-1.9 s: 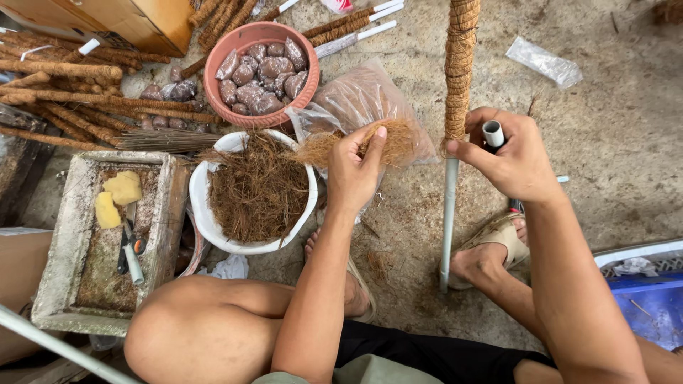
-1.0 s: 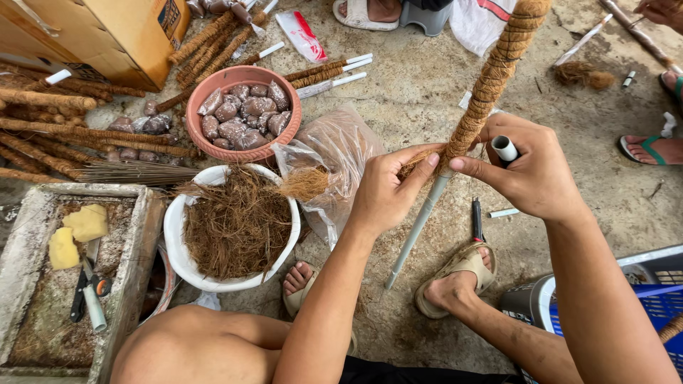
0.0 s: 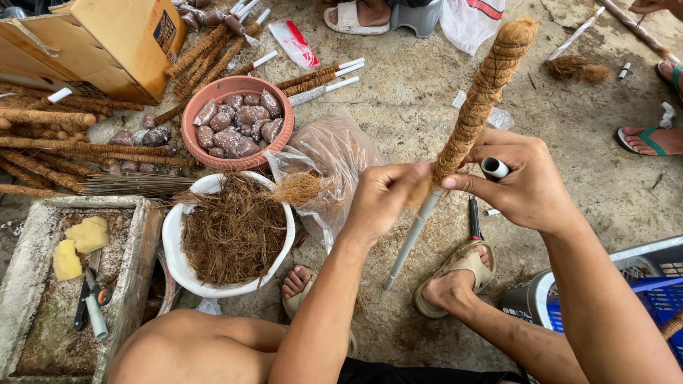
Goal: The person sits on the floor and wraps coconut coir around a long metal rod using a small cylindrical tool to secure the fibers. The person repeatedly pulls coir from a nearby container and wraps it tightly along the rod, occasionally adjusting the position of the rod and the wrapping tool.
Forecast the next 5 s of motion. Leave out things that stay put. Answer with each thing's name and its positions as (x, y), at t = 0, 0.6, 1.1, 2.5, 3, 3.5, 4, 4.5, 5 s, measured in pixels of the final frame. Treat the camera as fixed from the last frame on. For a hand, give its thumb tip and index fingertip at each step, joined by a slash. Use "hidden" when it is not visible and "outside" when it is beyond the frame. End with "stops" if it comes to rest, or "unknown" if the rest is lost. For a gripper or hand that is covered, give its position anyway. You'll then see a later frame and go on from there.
coir-wrapped long rod: (452, 154) (416, 153) (424, 158) (526, 180) (543, 233) (452, 133) (457, 152) (476, 166) (492, 150)
small tube spool with black thread: (494, 169) (648, 109) (678, 97) (453, 292) (624, 137) (636, 183) outside (601, 158) (551, 121)
tuft of coir fiber: (423, 188) hidden hidden hidden hidden hidden hidden hidden (457, 158)
left hand: (414, 168)/(431, 185) (427, 180)/(428, 186) (446, 175)/(438, 187) (523, 187)/(512, 184) (540, 246)/(544, 228) (470, 152)/(454, 164) (481, 186)/(443, 185) (489, 195)/(484, 179) (454, 167)/(467, 173)
right hand: (445, 185)/(447, 164) (502, 177)/(512, 173) (426, 302)/(439, 300) (475, 259)/(478, 241) (586, 152)/(621, 165) (595, 175)/(614, 210) (641, 128)/(667, 165) (562, 162)/(560, 148) (497, 124)/(544, 146)

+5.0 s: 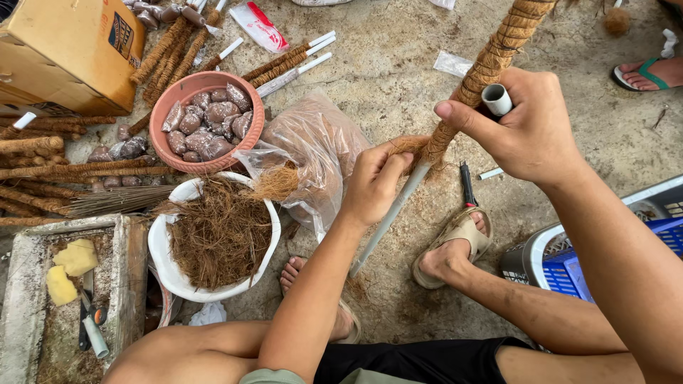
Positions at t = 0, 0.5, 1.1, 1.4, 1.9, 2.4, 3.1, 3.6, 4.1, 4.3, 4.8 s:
coir-wrapped long rod: (443, 135) (440, 140) (438, 154) (491, 225) (430, 187) (377, 129) (478, 268) (389, 130) (391, 128) (385, 125) (428, 159)
small tube spool with black thread: (496, 100) (489, 105) (498, 107) (523, 87) (447, 75) (552, 196) (490, 103) (517, 155) (508, 160) (493, 182) (356, 254)
tuft of coir fiber: (411, 146) (408, 163) hidden hidden hidden hidden hidden hidden hidden hidden hidden
left hand: (407, 157)/(424, 160) (403, 149)/(423, 162) (447, 179)/(446, 182) (501, 252)/(497, 256) (437, 214)/(432, 225) (391, 141)/(380, 158) (473, 273)/(475, 248) (404, 142)/(402, 149) (409, 137)/(399, 158) (404, 127)/(395, 145) (440, 159)/(424, 158)
right hand: (440, 109)/(493, 128) (436, 121)/(465, 122) (449, 142)/(460, 124) (485, 154)/(504, 135) (413, 92)/(441, 102) (507, 195)/(532, 202) (472, 131)/(509, 124) (482, 155)/(505, 188) (473, 156)/(504, 184) (459, 175)/(494, 197) (382, 241)/(389, 233)

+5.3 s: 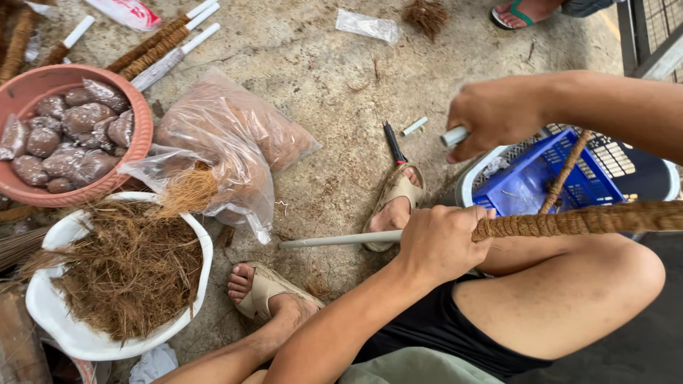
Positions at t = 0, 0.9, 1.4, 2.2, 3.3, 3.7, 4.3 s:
coir-wrapped long rod: (493, 227) (376, 124) (368, 121) (365, 106) (480, 185) (502, 239) (462, 155)
small tube spool with black thread: (456, 137) (426, 76) (432, 76) (459, 109) (411, 180) (432, 189) (472, 105)
left hand: (493, 233)/(492, 208) (386, 160)/(377, 164) (391, 136)/(379, 147) (372, 124)/(368, 115) (461, 201)/(462, 179) (483, 242)/(488, 220) (444, 164)/(448, 155)
right hand: (450, 161)/(485, 152) (413, 96)/(420, 107) (405, 90)/(435, 112) (424, 107)/(464, 127) (438, 169)/(442, 153) (445, 198)/(461, 176) (439, 123)/(469, 141)

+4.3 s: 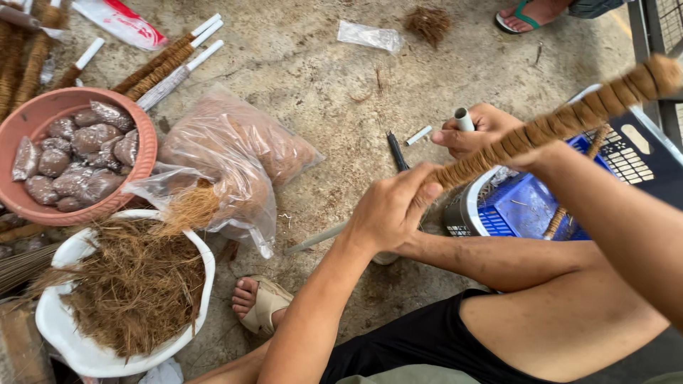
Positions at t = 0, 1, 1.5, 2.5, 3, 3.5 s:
coir-wrapped long rod: (457, 174) (442, 141) (498, 224) (361, 129) (359, 140) (355, 136)
small tube spool with black thread: (464, 121) (392, 204) (453, 171) (418, 152) (413, 151) (415, 119)
left hand: (438, 184)/(442, 173) (437, 168)/(432, 162) (482, 228)/(484, 210) (372, 140)/(348, 116) (299, 124)/(352, 102) (386, 163)/(371, 101)
right hand: (432, 140)/(463, 156) (424, 181)/(434, 176) (454, 193)/(471, 182) (376, 154)/(375, 143) (363, 157)/(372, 155) (374, 132)/(378, 144)

